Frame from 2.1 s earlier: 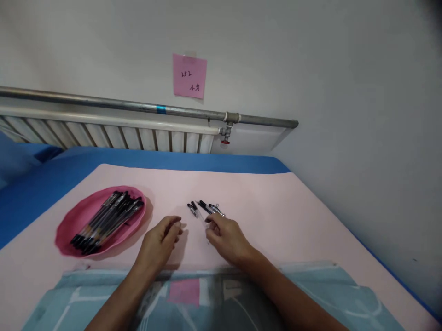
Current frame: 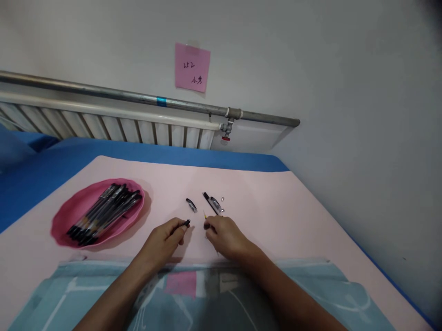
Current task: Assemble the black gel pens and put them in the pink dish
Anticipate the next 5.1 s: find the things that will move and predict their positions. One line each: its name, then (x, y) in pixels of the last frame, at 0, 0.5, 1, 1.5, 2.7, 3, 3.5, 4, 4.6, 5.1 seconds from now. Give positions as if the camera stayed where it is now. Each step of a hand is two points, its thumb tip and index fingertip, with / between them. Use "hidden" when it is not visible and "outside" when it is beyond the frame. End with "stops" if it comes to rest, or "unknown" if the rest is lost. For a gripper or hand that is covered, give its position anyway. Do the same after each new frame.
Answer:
gel pen barrel: (180, 227) (178, 226) (184, 225) (186, 228) (187, 230) (187, 230) (188, 230) (188, 231) (189, 232) (190, 235)
black ink refill: (207, 222) (195, 228) (220, 206) (217, 209) (198, 221) (197, 223) (198, 223) (198, 225) (198, 229) hidden
small silver pen tip: (222, 199) (222, 199) hidden hidden hidden hidden hidden (209, 219) (208, 221) (202, 230)
left hand: (186, 225)/(188, 232) (185, 224)/(187, 230) (189, 225)/(194, 227) (191, 228)/(194, 234) (192, 229)/(195, 223) (192, 230)/(195, 224) (193, 231)/(196, 225) (193, 232)/(199, 228) (195, 234)/(201, 231) (196, 237)/(196, 245)
right hand: (210, 228)/(204, 228) (202, 227)/(198, 228) (221, 204)/(222, 205) (219, 207)/(219, 206) (222, 203)/(217, 201) (223, 204)/(221, 203) (221, 205)/(217, 206) (211, 218)/(209, 214) (212, 222)/(208, 218) (202, 235)/(200, 224)

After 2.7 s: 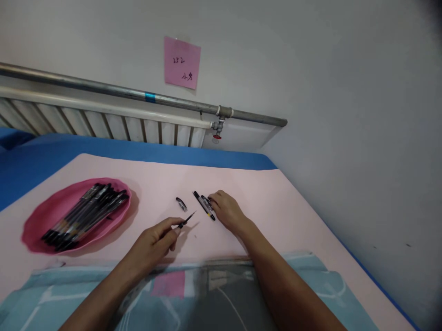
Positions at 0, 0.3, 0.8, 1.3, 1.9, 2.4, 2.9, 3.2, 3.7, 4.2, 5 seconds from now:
gel pen barrel: (175, 229) (175, 230) (176, 229) (176, 230) (177, 232) (178, 234) stops
small silver pen tip: hidden hidden hidden (197, 217) (197, 220) (190, 229) (188, 231) (187, 232) (188, 232) stops
left hand: (180, 228)/(184, 222) (180, 229)/(184, 223) (181, 230)/(185, 224) (181, 231)/(188, 227) (183, 233)/(190, 229) (183, 235)/(184, 244) (184, 236)/(184, 244) (182, 237)/(184, 245) (183, 238)/(184, 246) (184, 240)/(183, 250) (183, 239)/(186, 245)
right hand: (212, 201)/(207, 199) (213, 202)/(211, 201) (210, 203)/(207, 204) (200, 216)/(198, 212) (201, 220)/(197, 217) (190, 234)/(188, 223) (193, 231)/(190, 228) (192, 232)/(189, 231) (190, 236)/(189, 236) (189, 236)/(192, 240) (193, 220)/(196, 230)

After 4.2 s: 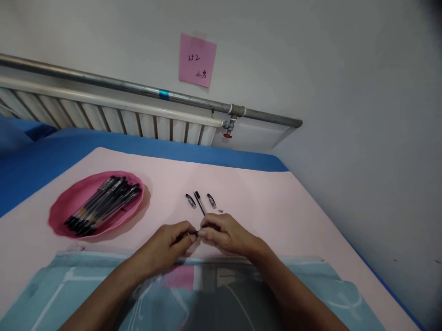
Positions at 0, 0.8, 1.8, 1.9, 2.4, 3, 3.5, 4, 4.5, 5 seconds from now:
gel pen barrel: (190, 234) (189, 232) (186, 222) (184, 223) (183, 224) hidden hidden hidden hidden hidden
small silver pen tip: (200, 229) (202, 230) (196, 216) (194, 218) hidden hidden hidden hidden hidden hidden
black and clear pen cap: (211, 200) (211, 200) (205, 209) (205, 207) (196, 216) hidden hidden hidden hidden hidden
gel pen barrel: (202, 205) (202, 205) (202, 205) (202, 205) (202, 205) (202, 205) (204, 206) (196, 213) (188, 224) (183, 223)
left hand: (196, 236)/(195, 245) (195, 235)/(197, 241) (190, 225)/(192, 230) (190, 226)/(192, 230) (192, 224)/(193, 220) (128, 189)/(127, 184) (135, 193)/(132, 188) (184, 212)/(186, 214) (192, 220)/(191, 220) (187, 219)/(188, 220)
right hand: (201, 233)/(203, 236) (204, 217)/(207, 228) (205, 207)/(205, 203) (206, 205)/(206, 201) (198, 217)/(193, 206) (217, 204)/(212, 202) (205, 214)/(204, 216) (200, 225)/(196, 218) (198, 223)/(194, 224) (213, 218)/(209, 215)

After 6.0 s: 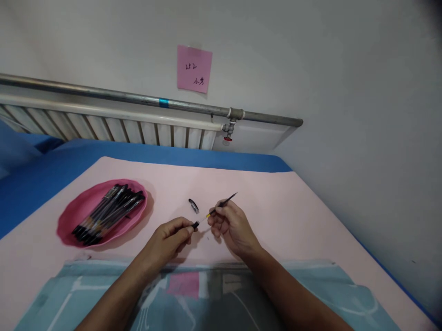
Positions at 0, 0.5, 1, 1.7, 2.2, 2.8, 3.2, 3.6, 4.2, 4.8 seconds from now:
gel pen barrel: (189, 228) (192, 230) (185, 226) (188, 229) (187, 231) (189, 234) (189, 236) (189, 236) (190, 239) (191, 240)
black ink refill: (219, 207) (209, 217) (197, 218) (198, 222) (198, 224) hidden hidden hidden hidden hidden
small silver pen tip: hidden hidden hidden hidden (205, 219) (201, 231) (200, 232) (201, 232) (201, 237) (202, 236)
left hand: (193, 227)/(194, 232) (195, 229)/(197, 234) (192, 225)/(193, 229) (194, 228)/(194, 233) (193, 230)/(194, 236) (193, 236)/(195, 241) (195, 237)/(196, 243) (196, 237)/(196, 243) (197, 239)/(199, 246) (199, 241)/(198, 250)
right hand: (216, 209)/(217, 208) (206, 221)/(206, 218) (214, 212)/(208, 207) (217, 213)/(215, 213) (209, 220)/(205, 221) (210, 230)/(203, 231) (206, 233)/(201, 233) (203, 234)/(202, 233) (203, 238)/(203, 239) (202, 237)/(206, 246)

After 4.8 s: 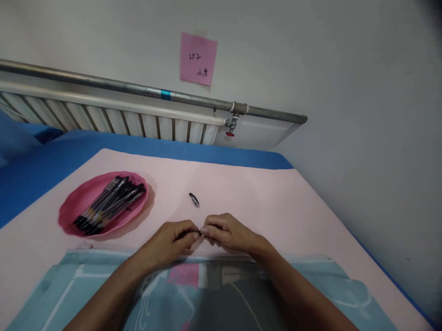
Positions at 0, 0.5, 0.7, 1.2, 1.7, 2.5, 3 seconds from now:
gel pen barrel: (194, 232) (194, 231) (191, 230) (185, 227) (181, 218) (176, 218) hidden
small silver pen tip: (203, 229) (203, 228) (204, 228) (199, 222) (191, 213) hidden hidden
black and clear pen cap: (194, 200) (194, 200) (194, 200) (194, 200) (204, 197) (190, 209) hidden
left hand: (200, 233)/(199, 242) (199, 233)/(201, 240) (197, 232)/(196, 242) (192, 228)/(193, 234) (186, 218)/(186, 226) (184, 216)/(186, 218) (110, 190)/(114, 183)
right hand: (203, 230)/(207, 238) (203, 226)/(210, 240) (203, 232)/(203, 232) (202, 207)/(204, 216) (202, 199)/(199, 188) (189, 210)/(184, 199) (193, 210)/(190, 208)

